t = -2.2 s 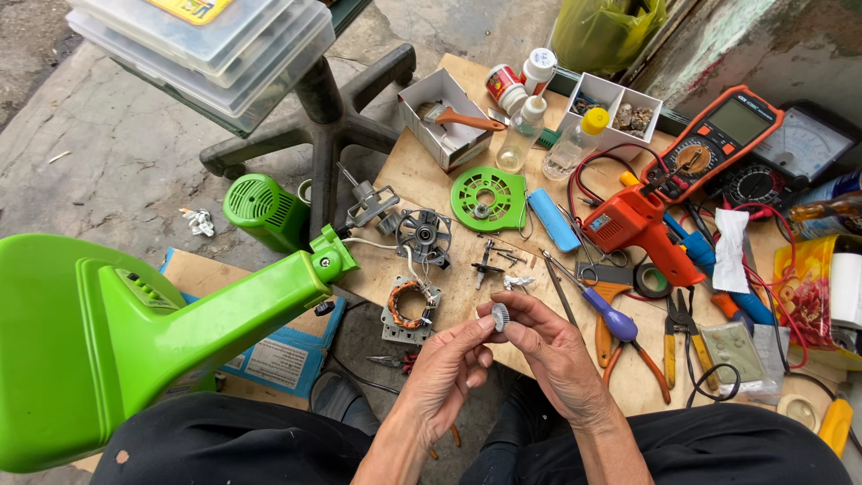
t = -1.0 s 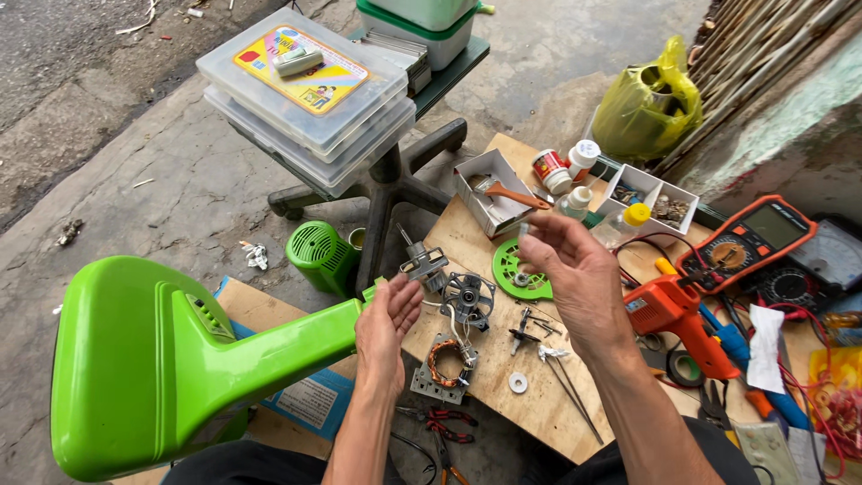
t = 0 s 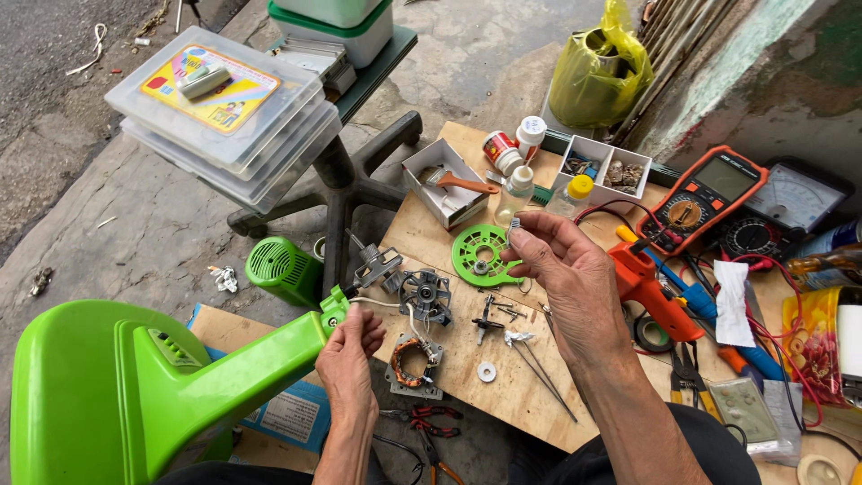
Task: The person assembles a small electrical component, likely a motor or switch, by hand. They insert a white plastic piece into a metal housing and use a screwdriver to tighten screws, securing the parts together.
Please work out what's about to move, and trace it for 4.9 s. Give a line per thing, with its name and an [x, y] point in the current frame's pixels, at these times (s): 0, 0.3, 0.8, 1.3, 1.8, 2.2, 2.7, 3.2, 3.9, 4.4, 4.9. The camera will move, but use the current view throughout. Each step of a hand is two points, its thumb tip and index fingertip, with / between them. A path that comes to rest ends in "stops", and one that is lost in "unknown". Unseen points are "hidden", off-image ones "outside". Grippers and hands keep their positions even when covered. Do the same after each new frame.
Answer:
small grey-white plastic gear piece: [515, 225] [543, 229] [546, 226] [535, 230] [510, 230] [502, 232] [494, 234] [498, 237] [465, 257] [429, 277] [424, 276]
grey metal motor housing with black capacitor: [426, 295] [426, 295] [426, 295] [426, 295] [426, 295] [426, 295] [426, 295] [428, 291] [414, 291] [408, 291] [406, 295]
left hand: [355, 308]/[373, 313] [354, 312]/[383, 305] [479, 359]/[476, 338] [367, 332]/[371, 315] [343, 338]/[345, 321] [356, 333]/[352, 326] [415, 310]/[377, 282] [452, 311]/[402, 265] [426, 304]/[378, 273] [417, 302]/[375, 277] [418, 317]/[377, 282]
right hand: [515, 237]/[516, 218] [545, 238]/[545, 220] [552, 233]/[552, 217] [543, 236]/[542, 219] [517, 236]/[516, 218] [508, 236]/[507, 219] [499, 239]/[499, 223] [501, 243]/[502, 229] [461, 272]/[468, 241] [427, 293]/[423, 263] [423, 286]/[426, 264]

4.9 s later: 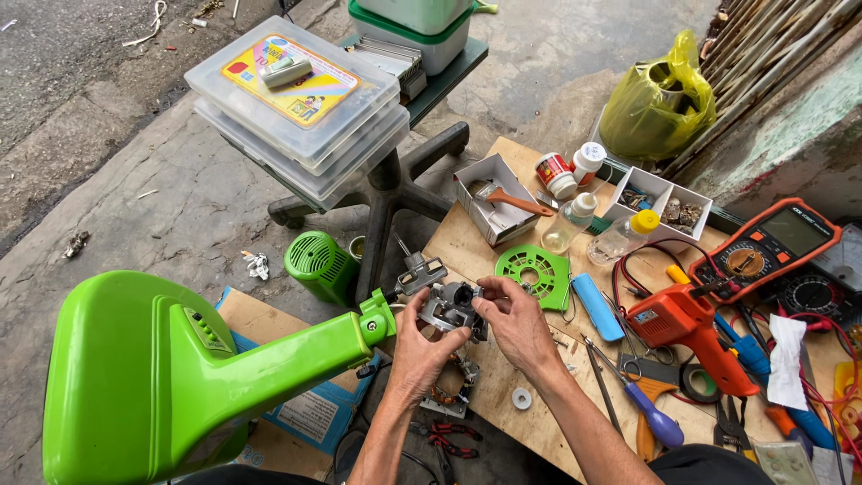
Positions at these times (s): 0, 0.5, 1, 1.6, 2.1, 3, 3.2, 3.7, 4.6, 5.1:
small grey-white plastic gear piece: [477, 292] [465, 299] [456, 305] [435, 302] stops
grey metal motor housing with black capacitor: [453, 309] [449, 319] [446, 325] stops
left hand: [471, 335]/[426, 292] [466, 322]/[436, 298] [440, 304]/[422, 304] [426, 303]/[428, 302] [425, 301]/[429, 302] [423, 302]/[431, 304] [422, 302]/[432, 304] [425, 302]/[434, 303] stops
right hand: [475, 303]/[479, 281] [464, 308]/[465, 286] [454, 320]/[456, 289] [435, 317]/[441, 304] [440, 314]/[434, 312] [465, 285]/[463, 278] [445, 305]/[451, 288] [433, 313]/[436, 300] [444, 309]/[437, 299] [443, 308]/[439, 298]

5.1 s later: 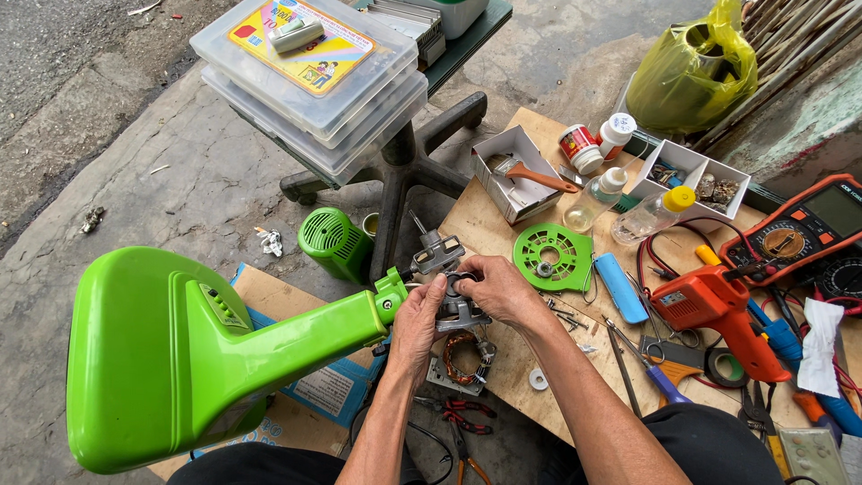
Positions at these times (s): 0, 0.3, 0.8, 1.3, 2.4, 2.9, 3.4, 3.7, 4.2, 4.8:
left hand: [445, 277]/[448, 285] [446, 277]/[448, 287] [446, 278]/[447, 287] [448, 277]/[450, 290] [447, 276]/[450, 292] [448, 275]/[449, 291] [445, 276]/[447, 292] [443, 278]/[445, 293] [447, 278]/[446, 285] [429, 286]/[437, 278]
right hand: [459, 287]/[455, 276] [457, 288]/[455, 277] [459, 287]/[454, 275] [458, 289]/[456, 278] [461, 283]/[453, 270] [454, 290]/[455, 273] [482, 274]/[478, 257] [464, 325]/[454, 297] [466, 334]/[451, 294] [473, 335]/[460, 293]

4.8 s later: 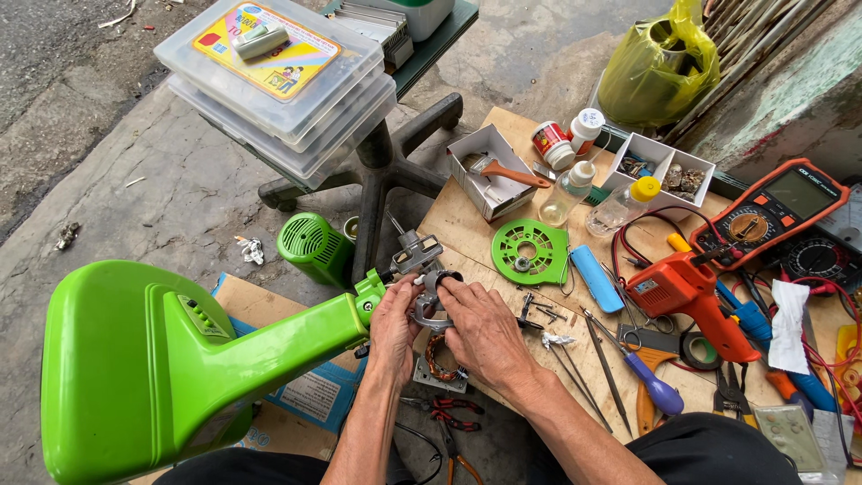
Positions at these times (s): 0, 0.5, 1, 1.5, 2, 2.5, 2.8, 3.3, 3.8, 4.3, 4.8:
grey metal motor housing with black capacitor: [431, 299] [445, 291] [449, 291] [446, 298] [438, 299] [436, 295] [438, 298] [436, 296] [432, 299] [439, 296] [443, 296]
left hand: [408, 286]/[417, 277] [419, 281]/[420, 271] [426, 274]/[425, 267] [426, 272]/[426, 275] [430, 274]/[426, 271] [437, 295]/[423, 267] [436, 289]/[423, 266] [428, 291]/[425, 272] [426, 292]/[426, 271] [426, 290]/[428, 269] [433, 287]/[431, 270]
right hand: [452, 331]/[437, 291] [470, 324]/[451, 278] [472, 321]/[453, 277] [478, 325]/[449, 284] [467, 326]/[437, 288] [449, 333]/[432, 282] [446, 326]/[429, 274] [467, 296]/[447, 261] [451, 307]/[428, 283] [479, 254]/[468, 252] [518, 251]/[509, 246]

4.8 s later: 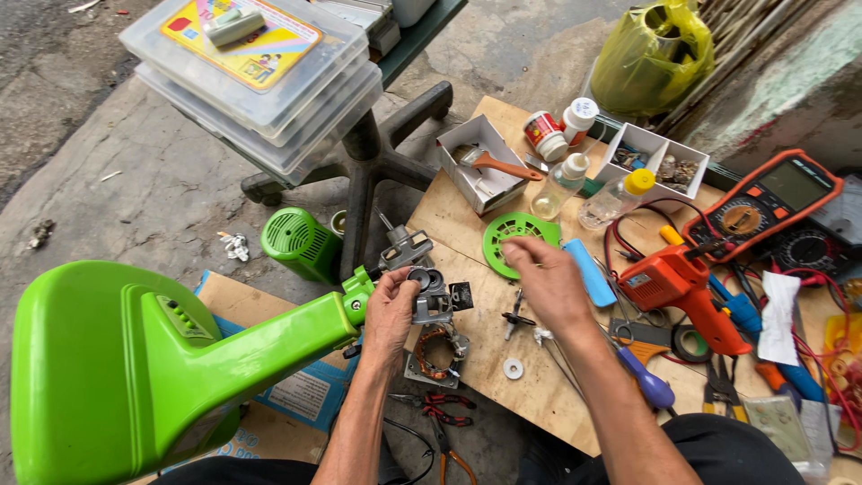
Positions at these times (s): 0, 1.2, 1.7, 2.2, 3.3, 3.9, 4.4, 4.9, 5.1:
left hand: [421, 286]/[419, 268] [429, 286]/[421, 268] [422, 284]/[414, 267] [419, 284]/[406, 265] [429, 280]/[404, 261] [423, 288]/[405, 258] [427, 279]/[411, 257] [417, 270]/[406, 261] [418, 268]/[406, 259]
right hand: [508, 249]/[500, 243] [430, 248]/[424, 254] [425, 262]/[425, 263] [429, 265]/[425, 265] [426, 267]/[430, 266] [424, 265]/[427, 265] [430, 256]/[426, 265] [429, 282]/[426, 261] [428, 281]/[426, 261]

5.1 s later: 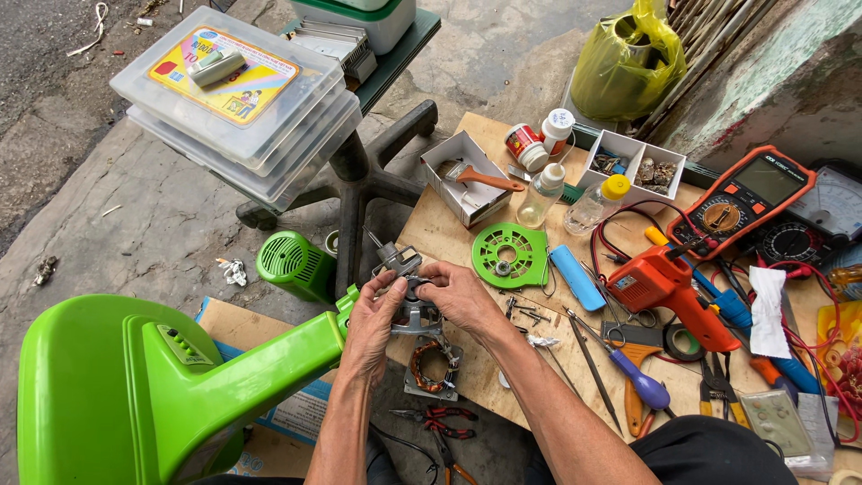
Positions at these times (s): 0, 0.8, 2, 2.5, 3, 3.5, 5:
right hand: [417, 293]/[414, 274] [416, 294]/[415, 279] [617, 307]/[602, 302] [594, 356]/[585, 349] [590, 358]/[587, 353] [580, 343]/[584, 346] [437, 278]/[434, 273]

